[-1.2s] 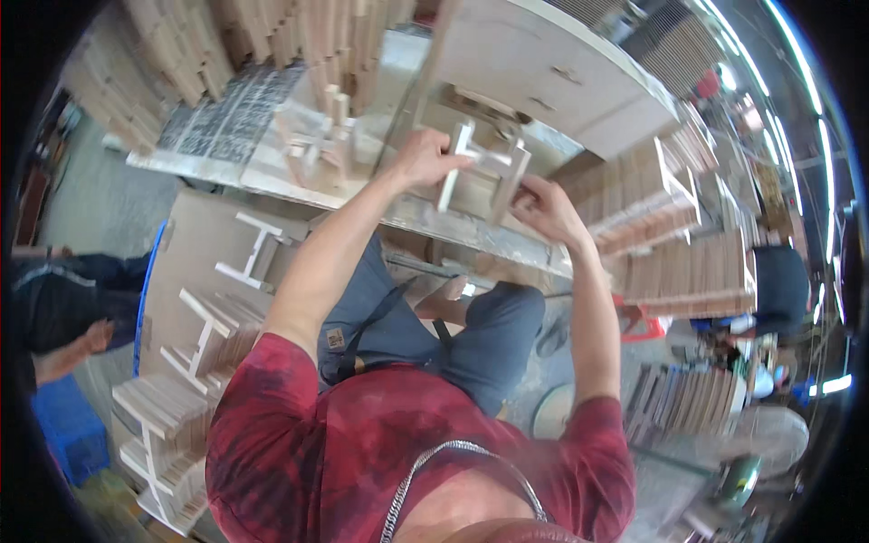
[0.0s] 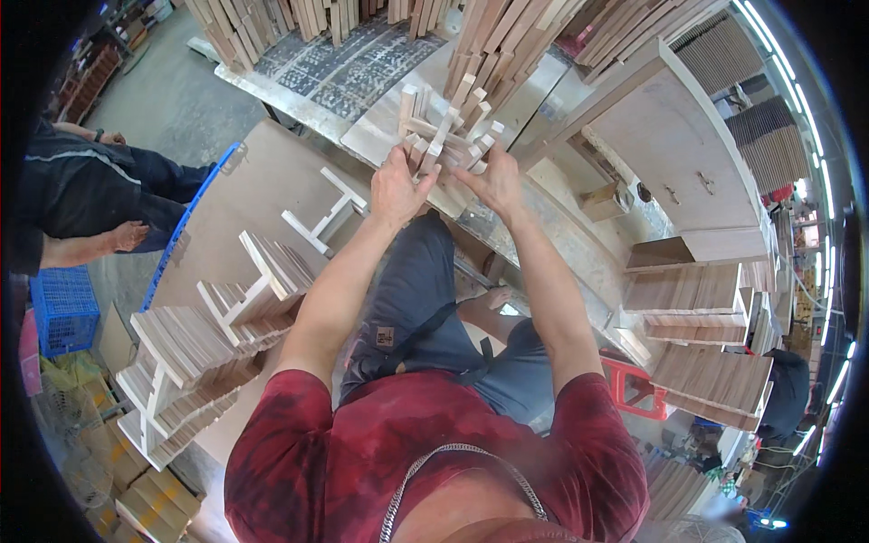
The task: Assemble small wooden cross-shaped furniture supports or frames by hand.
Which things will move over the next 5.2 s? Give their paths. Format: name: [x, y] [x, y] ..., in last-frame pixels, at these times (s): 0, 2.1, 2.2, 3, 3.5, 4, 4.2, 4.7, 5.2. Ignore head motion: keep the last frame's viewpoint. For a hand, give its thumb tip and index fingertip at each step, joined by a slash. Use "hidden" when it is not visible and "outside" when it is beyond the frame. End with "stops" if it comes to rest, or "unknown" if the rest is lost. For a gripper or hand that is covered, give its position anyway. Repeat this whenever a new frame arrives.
bundle of nested wooden cross stands: [443, 132] [461, 130] [460, 127] [478, 140] [455, 127] stops
H-shaped wooden frame piece: hidden hidden hidden hidden [739, 300] [741, 279] [756, 323] [569, 304] [514, 293]
H-shaped wooden frame piece: [326, 213] [326, 213] [326, 213] [326, 213] [326, 213] [326, 213] [330, 204] [311, 174] [533, 314]
left hand: [439, 167]/[406, 148] [411, 69]/[457, 101] [411, 68]/[456, 100] [442, 154]/[420, 135] [380, 163]/[352, 133] [321, 224]/[298, 201] [333, 212]/[325, 203] [311, 196]/[297, 192] [502, 334]/[501, 319]
right hand: [451, 170]/[483, 134] [444, 182]/[478, 171] [445, 182]/[479, 171] [464, 201]/[486, 180] [740, 326]/[753, 310] [744, 299]/[750, 293] [753, 333]/[754, 332] [570, 323]/[563, 313] [519, 314]/[516, 299]

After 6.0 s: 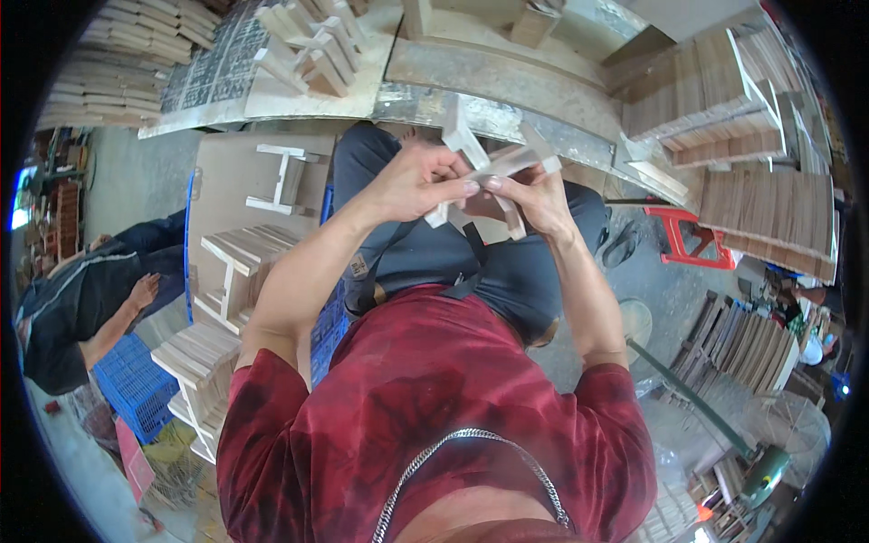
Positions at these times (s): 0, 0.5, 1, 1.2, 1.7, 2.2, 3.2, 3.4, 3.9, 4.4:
H-shaped wooden frame piece: [483, 170] [502, 157] [421, 133] [351, 135] [338, 134] [459, 133] [518, 78] [544, 38] [538, 18] [548, 25]
H-shaped wooden frame piece: [492, 174] [504, 154] [430, 136] [361, 132] [349, 130] [467, 125] [516, 76] [541, 36] [531, 14] [548, 22]
left hand: [471, 188]/[468, 186] [492, 169]/[488, 143] [420, 147]/[418, 132] [370, 144]/[368, 130] [342, 144]/[346, 130] [460, 141]/[460, 123] [487, 66]/[490, 71] [509, 67]/[496, 54] [512, 22]/[496, 15] [512, 30]/[499, 24]
right hand: [488, 176]/[490, 163] [498, 155]/[497, 150] [450, 141]/[453, 130] [357, 141]/[351, 116] [319, 183]/[308, 155] [493, 164]/[490, 136] [538, 126]/[554, 127] [557, 73]/[572, 82] [555, 37]/[572, 51] [560, 49]/[569, 60]

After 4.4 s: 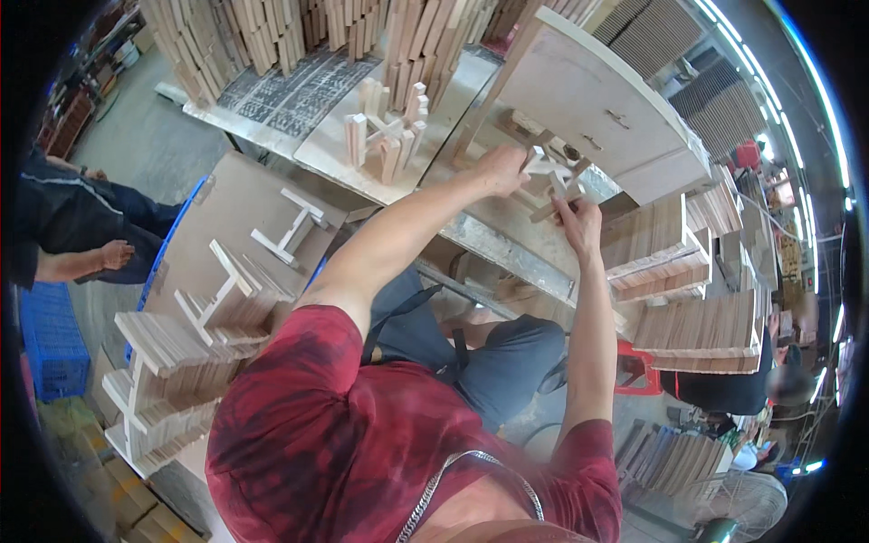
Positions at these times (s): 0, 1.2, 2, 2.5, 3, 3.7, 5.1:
H-shaped wooden frame piece: hidden hidden [688, 233] [704, 231] [515, 272] [486, 286] [519, 216]
H-shaped wooden frame piece: [289, 227] [289, 227] [287, 228] [285, 228] [258, 199] [489, 290] [520, 214]
left hand: [528, 178]/[520, 169] [378, 167]/[347, 127] [352, 169]/[338, 136] [304, 231]/[292, 222] [268, 215]/[270, 213] [471, 290]/[470, 291] [500, 236]/[490, 225]
right hand: [557, 200]/[559, 209] [424, 107]/[432, 122] [696, 256]/[706, 237] [712, 259]/[717, 250] [515, 289]/[512, 288] [487, 303]/[483, 298] [565, 237]/[530, 243]

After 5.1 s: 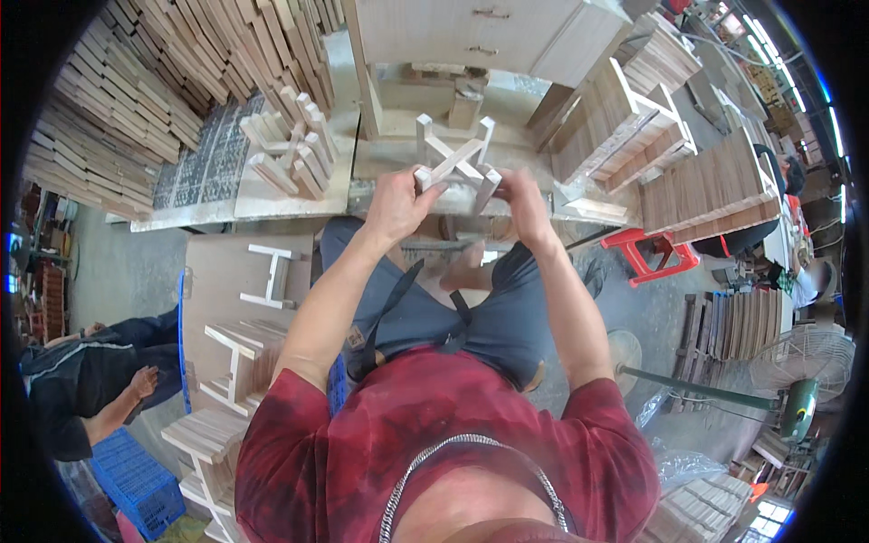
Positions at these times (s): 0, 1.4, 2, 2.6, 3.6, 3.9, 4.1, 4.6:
H-shaped wooden frame piece: [455, 160] [446, 147] [304, 65] [297, 102] hidden hidden hidden hidden
H-shaped wooden frame piece: [455, 157] [410, 153] [262, 85] [258, 118] hidden hidden hidden hidden
left hand: [446, 188]/[433, 182] [410, 137]/[411, 149] [278, 172]/[242, 173] [303, 177]/[268, 163] [316, 176]/[265, 164] [307, 186]/[265, 159] [306, 186]/[269, 161] [299, 196]/[266, 171]
right hand: [509, 158]/[480, 180] [518, 181]/[495, 159] [358, 49]/[350, 41] [326, 82]/[333, 82] [326, 142]/[339, 115] [308, 184]/[340, 120] [307, 182]/[337, 126] [310, 180]/[336, 131]

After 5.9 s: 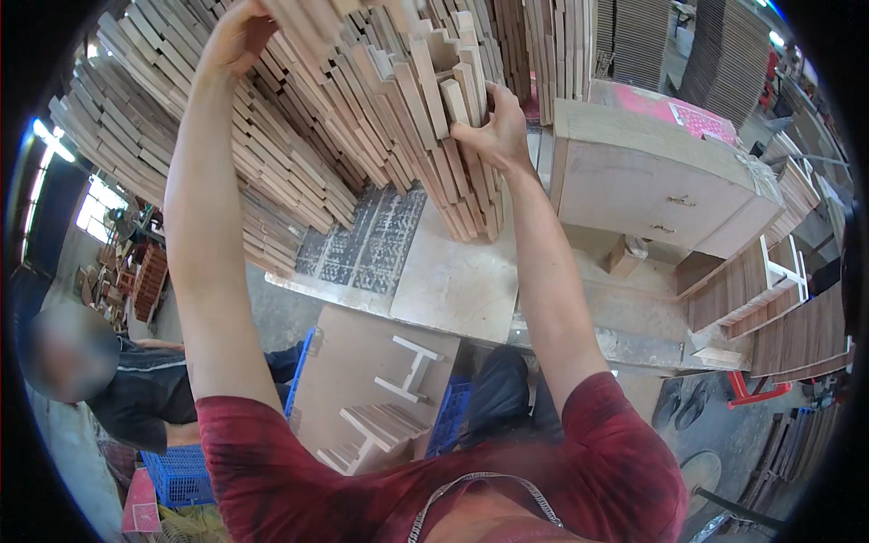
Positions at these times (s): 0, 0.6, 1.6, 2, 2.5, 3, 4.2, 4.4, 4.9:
bundle of nested wooden cross stands: [339, 20] [400, 12] [398, 29] [409, 30] [407, 39] [405, 32] [418, 5] [416, 9] [416, 17]
left hand: [250, 9]/outside outside outside outside [340, 15]/[356, 5] [347, 19]/[367, 2] [354, 17]/[387, 19] [342, 23]/[368, 20] [337, 37]/[370, 27]

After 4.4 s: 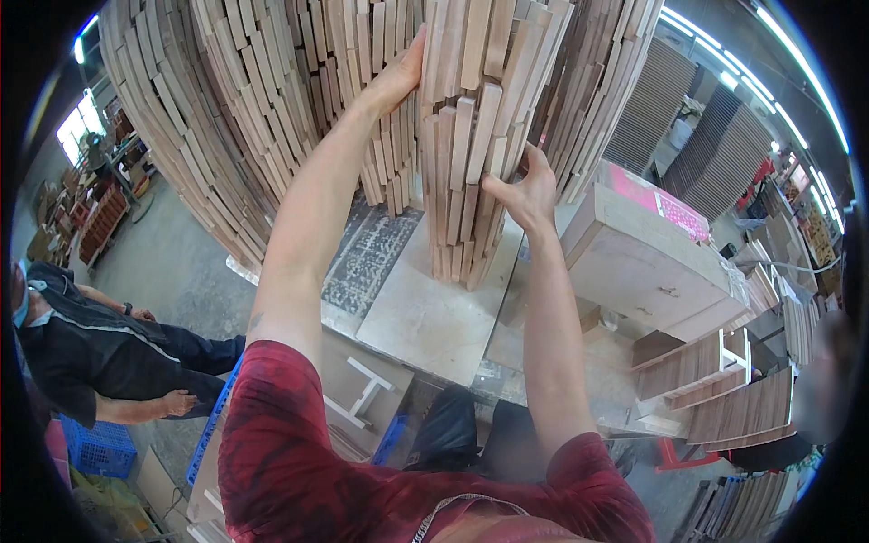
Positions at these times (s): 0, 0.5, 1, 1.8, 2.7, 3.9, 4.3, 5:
bundle of nested wooden cross stands: [493, 48] [492, 56] [494, 58] [477, 66] hidden hidden hidden hidden
H-shaped wooden frame piece: hidden hidden hidden hidden [727, 345] [578, 420] [549, 440] [563, 399]
H-shaped wooden frame piece: [358, 395] [358, 395] [358, 395] [358, 395] hidden [325, 350] [557, 447] [565, 401]
left hand: [425, 31]/[439, 38] [418, 43]/[440, 46] [453, 61]/[437, 38] [446, 107]/[425, 91] [498, 396]/[494, 378] [333, 356]/[332, 357] [541, 456]/[536, 452] [553, 400]/[553, 400]
right hand: [488, 177]/[519, 151] [489, 177]/[522, 150] [499, 72]/[545, 55] [486, 239]/[533, 174] [742, 368]/[748, 348] [585, 441]/[574, 435] [556, 456]/[552, 449] [576, 415]/[567, 419]

